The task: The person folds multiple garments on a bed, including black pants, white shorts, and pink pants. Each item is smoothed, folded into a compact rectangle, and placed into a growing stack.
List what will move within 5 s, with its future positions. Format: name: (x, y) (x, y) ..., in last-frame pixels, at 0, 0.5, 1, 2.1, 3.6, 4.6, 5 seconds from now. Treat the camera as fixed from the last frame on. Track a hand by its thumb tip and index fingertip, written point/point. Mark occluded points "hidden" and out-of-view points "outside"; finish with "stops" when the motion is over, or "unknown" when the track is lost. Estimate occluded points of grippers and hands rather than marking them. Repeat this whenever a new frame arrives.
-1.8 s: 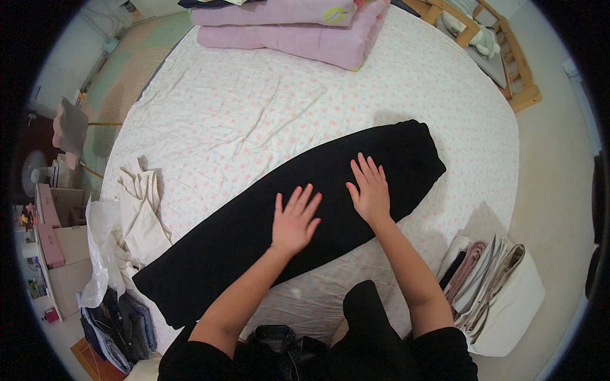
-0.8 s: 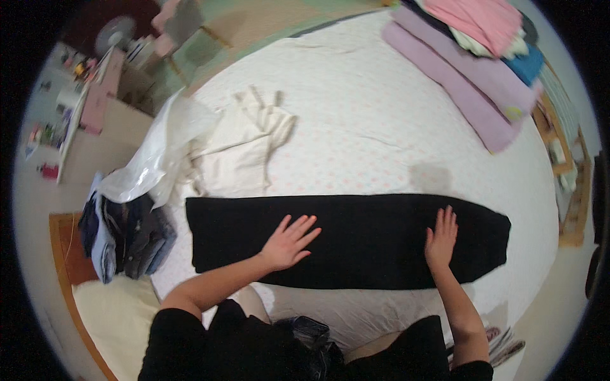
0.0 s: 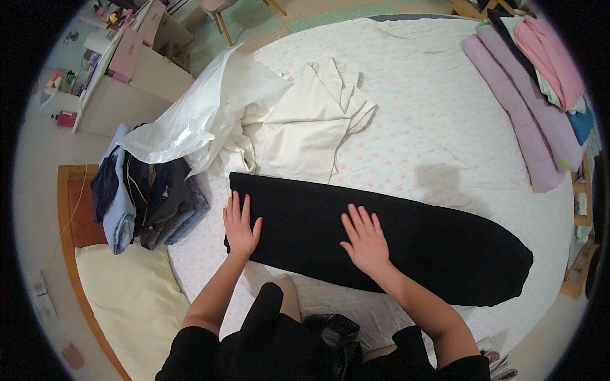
black pants: (376, 243) (364, 233) (358, 235) (361, 237) (411, 249) (413, 250) (415, 246)
left hand: (259, 218)/(246, 195) (237, 240)/(241, 226) (230, 243)/(228, 240) (235, 225)/(234, 216) (369, 250)/(385, 228) (354, 218)/(360, 194) (342, 275)/(358, 254)
right hand: (341, 243)/(343, 215) (304, 254)/(294, 233) (291, 276)/(284, 257) (289, 276)/(280, 253) (339, 309)/(343, 297) (372, 288)/(389, 276) (353, 242)/(353, 215)

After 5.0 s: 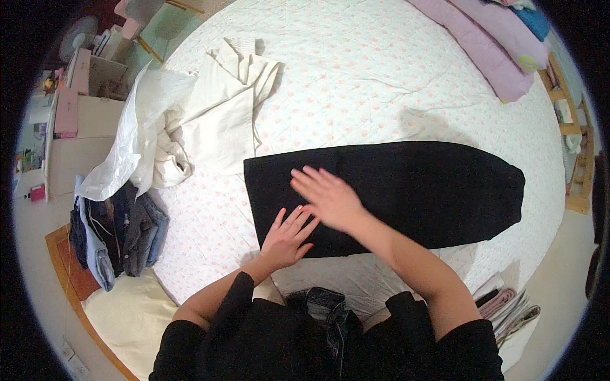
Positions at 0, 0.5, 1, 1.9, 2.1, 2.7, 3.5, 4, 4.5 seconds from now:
black pants: (386, 195) (386, 195) (386, 195) (403, 181) (411, 186) (408, 193) (408, 203) (452, 207) (452, 207)
left hand: (310, 246)/(317, 219) (310, 274)/(326, 258) (327, 259)/(351, 244) (434, 214)/(451, 196) (461, 214)/(462, 197) (404, 132)/(411, 162) (392, 184)/(390, 152) (418, 195)/(440, 171) (388, 245)/(412, 213)
right hand: (306, 208)/(295, 181) (310, 193)/(308, 158) (377, 232)/(379, 198) (506, 207)/(508, 219) (513, 210)/(504, 203) (404, 239)/(402, 219) (384, 244)/(378, 225) (419, 216)/(434, 193) (423, 218)/(445, 192)

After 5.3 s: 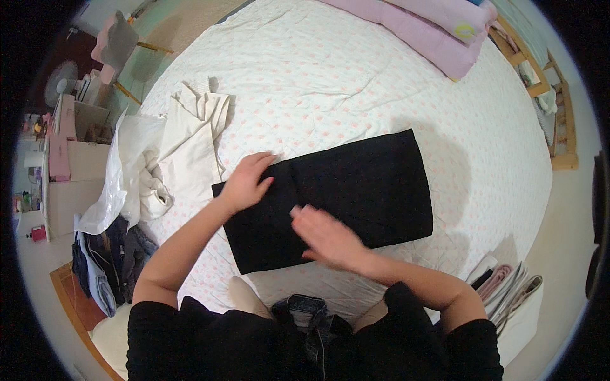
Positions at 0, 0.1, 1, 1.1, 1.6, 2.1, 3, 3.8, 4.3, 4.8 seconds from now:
black pants: (329, 195) (325, 198) (384, 198) (385, 198) (381, 191) (368, 187) (350, 200) (348, 201) (345, 205) (347, 195)
left hand: (269, 180)/(273, 157) (258, 187)/(257, 165) (348, 131)/(367, 149) (387, 145)/(398, 156) (324, 165)/(322, 140) (300, 205)/(305, 190) (305, 207)/(296, 180) (305, 233)/(302, 201) (292, 278)/(309, 261) (300, 278)/(316, 271)
right hand: (307, 256)/(295, 219) (300, 276)/(281, 244) (347, 257)/(347, 242) (367, 250)/(363, 243) (357, 251)/(352, 248) (381, 214)/(388, 206) (378, 233)/(392, 217) (394, 196)/(382, 195) (363, 219)/(368, 208) (394, 182)/(382, 166)

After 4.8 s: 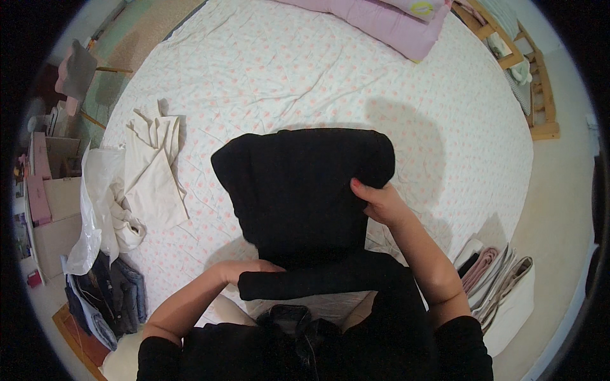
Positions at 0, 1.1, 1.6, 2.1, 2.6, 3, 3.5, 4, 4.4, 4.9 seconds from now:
black pants: (305, 205) (311, 196) (306, 194) (308, 191) (308, 191) (308, 191) (309, 196) (325, 224) (361, 310) outside
left hand: (274, 291)/(291, 281) (274, 193)/(282, 177) (267, 186)/(256, 170) (305, 176)/(295, 140) (312, 252)/(314, 215) (273, 237)/(256, 198) (264, 165)/(265, 167) (265, 164)/(289, 173) (307, 245)/(332, 242) (484, 376)/(477, 357)
right hand: (354, 185)/(341, 167) (396, 149)/(356, 158) (344, 151)/(360, 144) (312, 170)/(309, 142) (316, 231)/(318, 200) (340, 227)/(349, 195) (348, 160)/(359, 159) (389, 194)/(377, 179) (443, 263)/(414, 245) (512, 360)/(507, 342)

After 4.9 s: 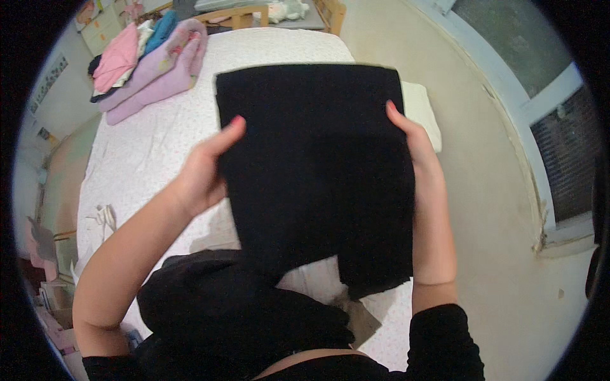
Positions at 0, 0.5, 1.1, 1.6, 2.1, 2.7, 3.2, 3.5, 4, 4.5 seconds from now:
black pants: (319, 167) (387, 229) (385, 230) (385, 230) (385, 230) hidden hidden hidden hidden hidden
white shorts: (100, 229) (100, 229) (100, 229) (100, 229) (100, 229) (100, 229) (100, 229) (109, 228) (126, 226) (137, 217)
left hand: (237, 118)/(267, 132) (362, 205)/(353, 206) (378, 250)/(383, 219) (374, 262)/(376, 230) (220, 171)/(217, 156) (145, 209)/(139, 189) (124, 239)/(104, 230) (101, 237)/(102, 235) (124, 230)/(131, 222) (145, 227)/(148, 217)
right hand: (389, 104)/(370, 111) (420, 200)/(415, 206) (383, 211)/(391, 191) (390, 204)/(400, 188) (219, 157)/(210, 141) (148, 196)/(140, 189) (161, 223)/(148, 215) (158, 222)/(149, 212) (157, 174)/(163, 180) (132, 191)/(136, 189)

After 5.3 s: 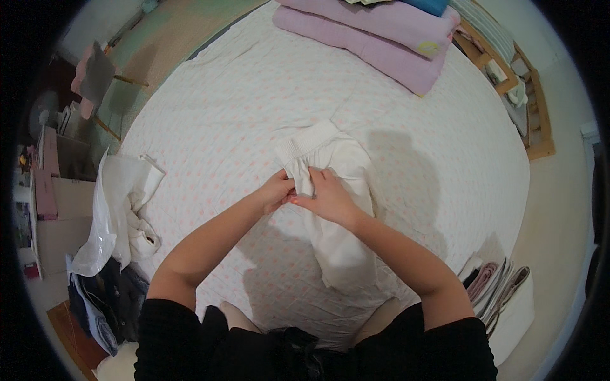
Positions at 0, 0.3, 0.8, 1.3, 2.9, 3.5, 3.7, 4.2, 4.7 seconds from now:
white shorts: (334, 195) (328, 201) (310, 184) (324, 197) stops
left hand: (303, 180)/(307, 175) (299, 170)/(294, 161) (249, 193)/(253, 187) (215, 238)/(221, 228) (310, 187)/(317, 165) (296, 158)/(274, 132) (319, 174)/(319, 146) (324, 241)/(336, 212) (357, 295)/(358, 284)
right hand: (300, 196)/(310, 173) (335, 172)/(333, 166) (397, 156)/(388, 171) (424, 225)/(423, 214) (324, 198)/(325, 174) (357, 152)/(370, 130) (327, 164)/(332, 138) (357, 157)/(362, 134) (389, 147)/(397, 135)

